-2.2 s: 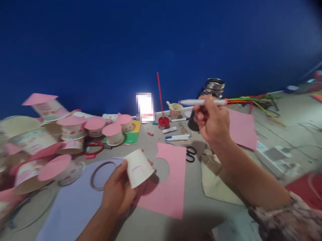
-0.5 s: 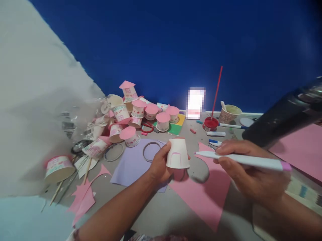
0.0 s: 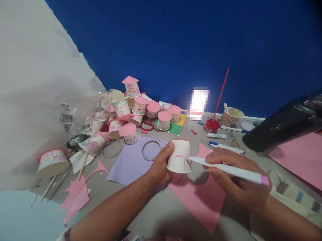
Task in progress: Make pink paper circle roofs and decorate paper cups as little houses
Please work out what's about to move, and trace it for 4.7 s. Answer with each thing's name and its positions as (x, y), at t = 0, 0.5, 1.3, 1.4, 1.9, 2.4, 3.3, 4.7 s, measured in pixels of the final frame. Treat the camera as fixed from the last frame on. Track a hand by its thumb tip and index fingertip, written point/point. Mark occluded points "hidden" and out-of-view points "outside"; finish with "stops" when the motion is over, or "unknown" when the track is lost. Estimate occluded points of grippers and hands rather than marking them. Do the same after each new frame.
left hand: (174, 141)/(184, 142) (176, 144)/(185, 143) (177, 146)/(186, 143) stops

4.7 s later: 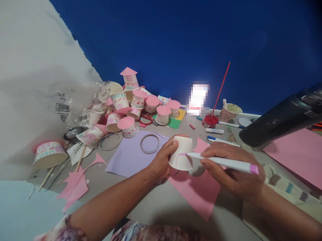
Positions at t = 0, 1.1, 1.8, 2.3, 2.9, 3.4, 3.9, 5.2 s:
white marker with pink end: (223, 162) (223, 162) (220, 165) (221, 165) (220, 165) (217, 167) (221, 165) (236, 159)
right hand: (204, 158)/(201, 161) (203, 158)/(200, 161) (202, 160)/(199, 162) (201, 160)/(199, 162) (200, 161)/(197, 164) (199, 163)/(196, 165) (202, 160)/(199, 162) (213, 151)/(211, 156)

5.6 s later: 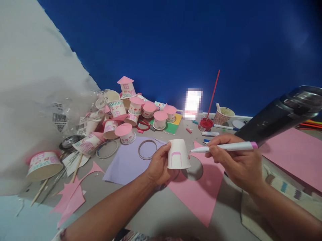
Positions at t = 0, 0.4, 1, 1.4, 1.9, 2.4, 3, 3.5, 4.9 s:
white marker with pink end: (224, 147) (217, 150) (215, 155) (214, 157) (214, 158) (211, 159) (214, 156) (214, 154) (212, 163)
right hand: (209, 146)/(209, 150) (203, 148)/(203, 153) (201, 154)/(200, 158) (199, 155)/(199, 162) (198, 158)/(198, 162) (196, 158)/(197, 164) (198, 155)/(198, 159) (199, 154)/(199, 159) (196, 160)/(196, 162)

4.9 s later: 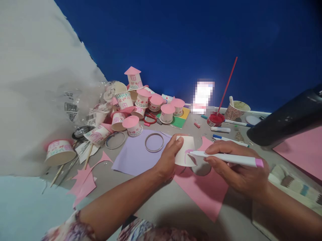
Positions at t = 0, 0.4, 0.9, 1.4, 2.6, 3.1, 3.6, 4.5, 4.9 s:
white paper cup with pink door drawing: (186, 151) (186, 151) (185, 151) (185, 151) (186, 152) (186, 151) (188, 150) (196, 139) (190, 133)
white marker with pink end: (226, 159) (222, 161) (222, 162) (221, 162) (221, 163) (222, 164) (236, 133) (214, 132) (242, 124)
left hand: (185, 136)/(188, 140) (182, 136)/(188, 140) (184, 136)/(188, 140) (184, 136)/(188, 141) (184, 135)/(189, 140) (184, 135)/(189, 140) (180, 134)/(194, 137) (194, 154)/(190, 123) (188, 145)/(184, 122)
right hand: (207, 155)/(207, 157) (205, 158)/(202, 158) (205, 160)/(201, 162) (204, 161)/(201, 163) (204, 161)/(202, 165) (205, 163)/(204, 168) (219, 133)/(215, 126) (203, 155)/(203, 123) (232, 122)/(221, 121)

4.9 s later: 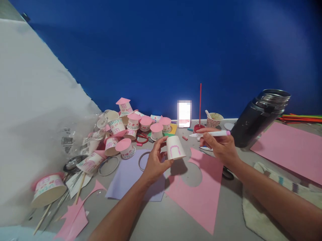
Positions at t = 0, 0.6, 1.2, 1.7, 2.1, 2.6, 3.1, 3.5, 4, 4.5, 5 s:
white paper cup with pink door drawing: (175, 148) (173, 151) (174, 155) (174, 155) (175, 154) (176, 155) stops
white marker with pink end: (210, 135) (206, 147) (197, 158) (197, 155) (201, 157) (202, 154) (204, 159) (201, 156) (200, 161) (201, 157) (204, 152)
left hand: (175, 159)/(169, 139) (174, 161)/(169, 140) (177, 167)/(173, 143) (177, 166)/(173, 143) (177, 165)/(171, 143) (177, 166)/(173, 143) (175, 169)/(174, 145) stops
right hand: (203, 134)/(197, 134) (197, 147)/(196, 149) (188, 159)/(185, 159) (189, 156)/(187, 159) (191, 156)/(190, 161) (193, 154)/(192, 159) (192, 158)/(192, 163) (191, 157)/(190, 161) (189, 160)/(189, 165) (191, 158)/(191, 163) (193, 153)/(193, 157)

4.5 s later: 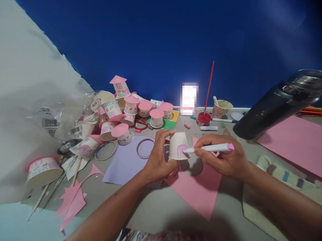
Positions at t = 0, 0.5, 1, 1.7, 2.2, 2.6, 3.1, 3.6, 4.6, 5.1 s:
white paper cup with pink door drawing: (179, 146) (180, 146) (180, 144) (178, 138) (175, 136) (175, 134) (175, 131) (173, 133) (177, 133) (177, 131)
white marker with pink end: (209, 149) (213, 143) (215, 143) (210, 132) (194, 130) (191, 136) (191, 134) (193, 130) (222, 140) (232, 140)
left hand: (175, 159)/(177, 134) (177, 158)/(177, 133) (180, 155)/(175, 131) (176, 152)/(170, 128) (175, 149)/(166, 129) unknown
right hand: (196, 149)/(195, 154) (199, 143)/(198, 147) (202, 142)/(200, 146) (201, 133)/(197, 128) (196, 140)/(189, 131) (194, 145)/(191, 143) (192, 142)/(189, 142) (195, 138)/(191, 134) (223, 145)/(218, 137) (233, 144)/(230, 139)

